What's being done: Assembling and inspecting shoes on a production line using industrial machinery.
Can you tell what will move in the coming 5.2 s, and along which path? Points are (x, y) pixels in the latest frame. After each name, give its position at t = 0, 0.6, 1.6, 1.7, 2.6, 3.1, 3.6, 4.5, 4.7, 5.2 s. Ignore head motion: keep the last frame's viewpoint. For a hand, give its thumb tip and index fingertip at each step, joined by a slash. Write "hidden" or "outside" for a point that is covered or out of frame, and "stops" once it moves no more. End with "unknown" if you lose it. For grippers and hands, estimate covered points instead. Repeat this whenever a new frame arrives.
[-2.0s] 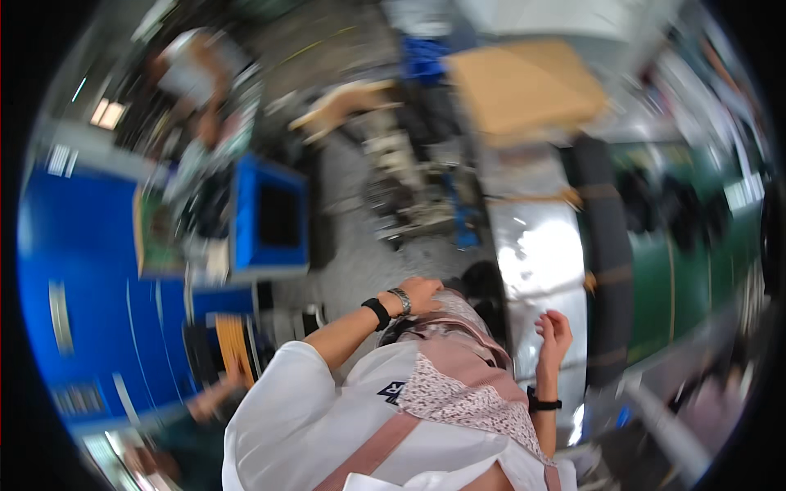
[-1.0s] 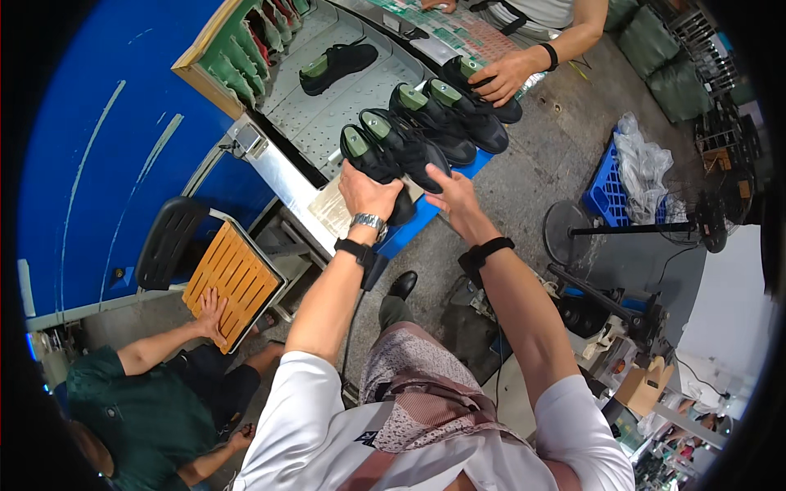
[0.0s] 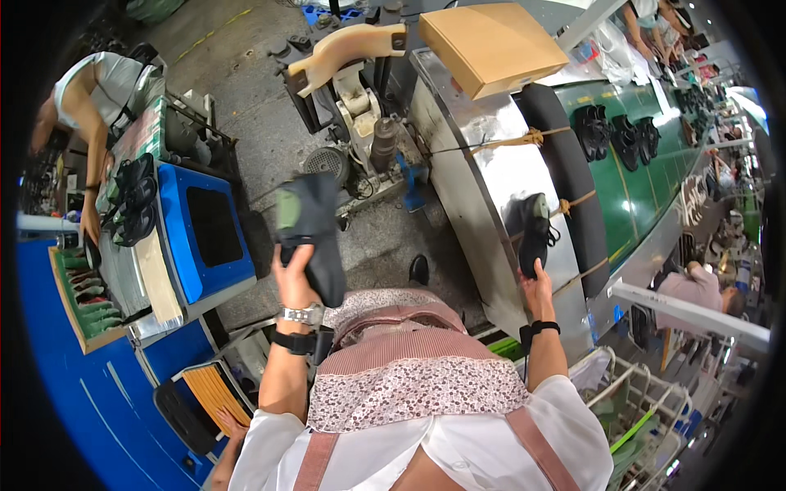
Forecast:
black shoe: (316, 237) (444, 161) (443, 135) (441, 134) (501, 163) (525, 176) stops
black shoe: (536, 233) (552, 242) (552, 242) (552, 242) (552, 242) (552, 242) (550, 264) (416, 145) (420, 144) (425, 168)
green shoe last: (287, 209) hidden hidden hidden (559, 225) hidden hidden hidden hidden hidden
green shoe last: (540, 206) (567, 215) (567, 215) (567, 215) (567, 215) (567, 215) (561, 231) hidden hidden hidden
left hand: (307, 244)/(294, 232) (405, 150)/(431, 160) (406, 149)/(440, 146) (405, 148)/(439, 144) (406, 190)/(386, 180) (536, 218)/(531, 185) (557, 252)/(558, 249) (400, 177)/(419, 175) (395, 171)/(434, 173) (382, 158)/(420, 151)
right hand: (537, 264)/(533, 266) (432, 139)/(453, 112) (416, 141)/(439, 102) (412, 143)/(441, 100) (481, 225)/(493, 180) (531, 438)/(527, 452) (593, 284)/(584, 269) (395, 144)/(423, 100) (399, 147)/(433, 118) (407, 179)/(446, 133)

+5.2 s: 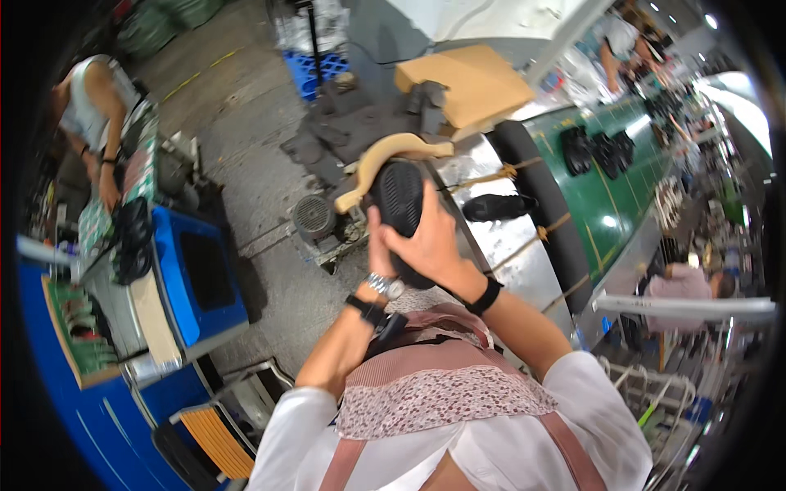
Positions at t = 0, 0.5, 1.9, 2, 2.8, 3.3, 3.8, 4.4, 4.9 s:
black shoe: (403, 211) (352, 303) (573, 158) (573, 158) hidden hidden hidden hidden hidden
black shoe: hidden hidden hidden hidden (128, 272) (126, 293) (201, 286) (426, 239) (396, 170)
black shoe: (130, 247) (130, 247) (130, 247) (130, 247) (130, 247) (125, 261) (395, 266) (520, 275) (520, 275)
green shoe last: hidden hidden hidden hidden (121, 281) (129, 290) (203, 273) (403, 204) hidden
green shoe last: hidden hidden hidden hidden (123, 257) (121, 256) (393, 241) (537, 253) (537, 253)
left hand: (363, 206)/(397, 196) (362, 292)/(354, 280) (600, 158)/(588, 140) (573, 178)/(561, 164) (141, 260)/(135, 285) (147, 293)/(134, 304) (220, 301)/(206, 290) (393, 222)/(417, 224) (379, 187)/(414, 181)
right hand: (387, 225)/(419, 179) (378, 237)/(384, 193) (599, 269)/(607, 264) (570, 259)/(576, 250) (167, 238)/(159, 210) (138, 277)/(131, 249) (391, 278)/(410, 257) (438, 220)/(445, 196) (379, 173)/(401, 141)

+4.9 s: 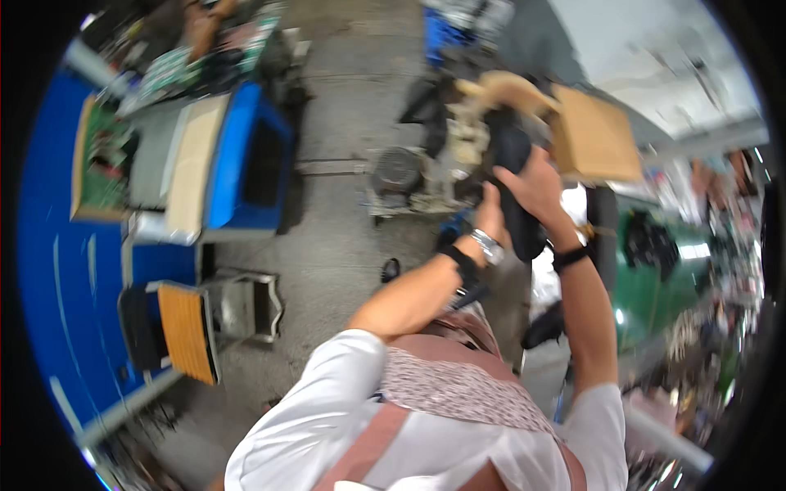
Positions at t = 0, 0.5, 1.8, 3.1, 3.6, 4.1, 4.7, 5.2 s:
black shoe: (516, 178) (522, 192) (542, 233) (568, 265) stops
black shoe: (544, 325) (544, 325) (544, 325) (505, 176) (499, 180) (497, 179) (397, 265) (578, 307)
green shoe last: (573, 314) (573, 314) (573, 314) hidden hidden hidden (492, 201) hidden
left hand: (489, 182)/(518, 195) (499, 188)/(526, 202) (533, 233)/(537, 213) (484, 170)/(503, 180) (479, 182)/(507, 195) (479, 183)/(500, 199) (412, 245)/(402, 238) (578, 301)/(579, 289)
right hand: (504, 172)/(535, 156) (511, 188)/(539, 170) (527, 432)/(544, 450) (500, 166)/(541, 138) (492, 181)/(526, 170) (495, 206)/(539, 195) (517, 251)/(522, 222) (542, 465)/(535, 463)

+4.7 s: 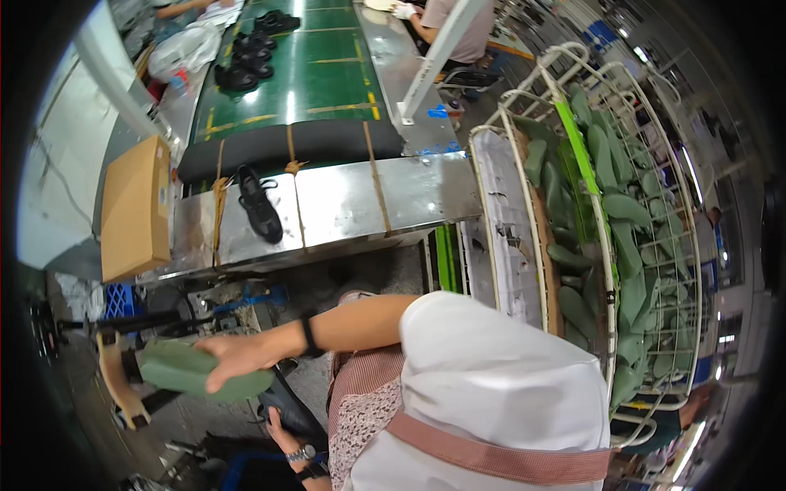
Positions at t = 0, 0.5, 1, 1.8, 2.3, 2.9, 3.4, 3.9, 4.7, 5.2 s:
black shoe: (259, 205) (259, 205) (265, 224) hidden hidden hidden (247, 91) stops
black shoe: (292, 411) (289, 205) (261, 192) hidden hidden hidden (242, 114) stops
black shoe: hidden hidden hidden outside outside outside (230, 479) (232, 358) (186, 369) (184, 366)
black shoe: hidden hidden hidden outside outside outside (269, 310) (273, 192) stops
green shoe last: hidden hidden hidden hidden outside outside outside (205, 359) hidden hidden
green shoe last: hidden hidden hidden hidden outside outside (236, 300) (251, 171) stops
left hand: (269, 407)/(271, 402) (282, 195)/(270, 195) (248, 177)/(234, 188) (271, 478)/(280, 489) outside outside outside/(234, 475) (221, 368)/(230, 345) (203, 380)/(209, 345) (193, 381)/(195, 352)
right hand: (216, 384)/(199, 356) (503, 167)/(503, 170) (381, 160)/(378, 154) (224, 391)/(214, 397) outside outside (290, 314)/(294, 298) (242, 275)/(235, 257) (191, 377)/(171, 345) (192, 382)/(172, 347)

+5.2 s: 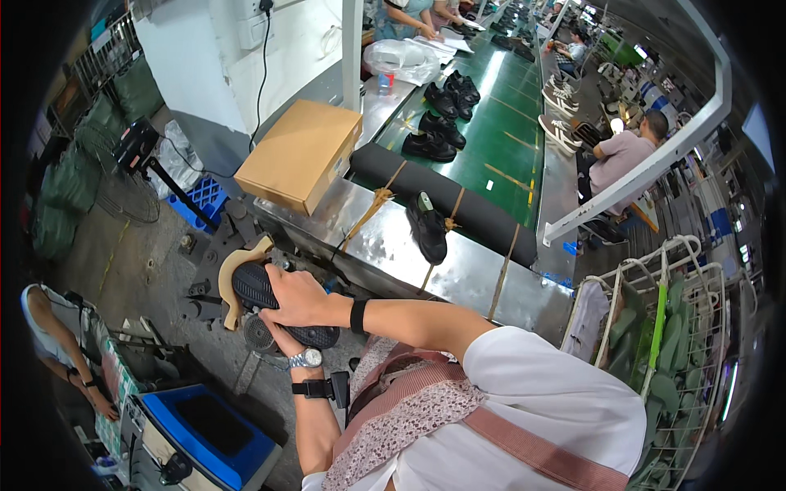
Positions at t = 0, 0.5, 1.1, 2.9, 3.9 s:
black shoe: (273, 297) (302, 352) (346, 292) (366, 252) (366, 252)
black shoe: (427, 230) (427, 230) (427, 230) (282, 272) (308, 345)
green shoe last: hidden (261, 293) (423, 283) hidden hidden
left hand: (259, 311)/(277, 294) (278, 357)/(293, 355) (332, 296)/(303, 293) (273, 297)/(295, 272) (272, 348)/(301, 323)
right hand: (268, 313)/(276, 276) (310, 308)/(305, 306) (428, 303)/(420, 285) (262, 301)/(266, 268) (310, 326)/(306, 296)

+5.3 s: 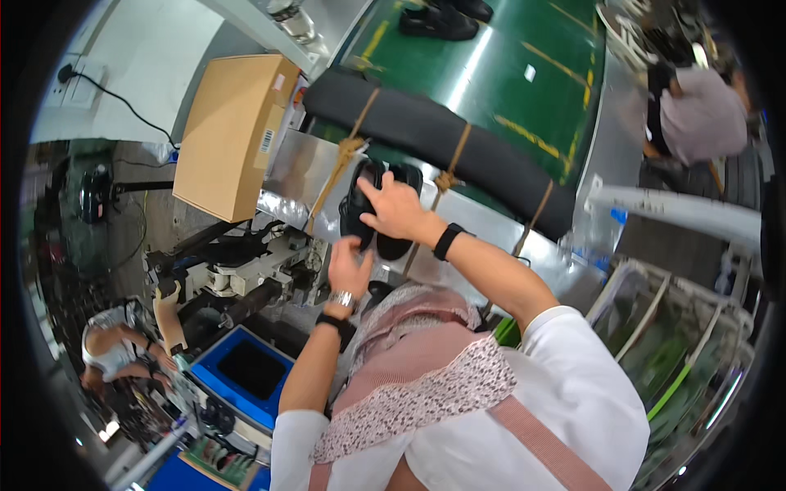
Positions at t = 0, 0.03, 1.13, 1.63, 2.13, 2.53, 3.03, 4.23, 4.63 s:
black shoe: (227, 433) (227, 433) (227, 433) (239, 444) (251, 438) (263, 395) (256, 336) (231, 341) (309, 402)
black shoe: hidden hidden (218, 417) (213, 418) (290, 363) (386, 250) (386, 264) stops
green shoe last: hidden hidden (229, 439) (239, 442) (248, 438) (249, 385) hidden hidden (235, 360)
left hand: (370, 251)/(358, 242) (364, 259)/(352, 250) (237, 413)/(249, 427) (254, 429)/(250, 440) (257, 430)/(260, 434) (273, 389)/(273, 383) (238, 336)/(274, 317) (244, 338)/(255, 308) (311, 395)/(307, 388)
right hand: (371, 221)/(371, 189) (365, 219)/(368, 189) (282, 358)/(275, 350) (222, 415)/(207, 410) (295, 379)/(307, 357) (394, 258)/(410, 238) (238, 343)/(228, 300) (239, 357)/(223, 327) (228, 345)/(234, 345)

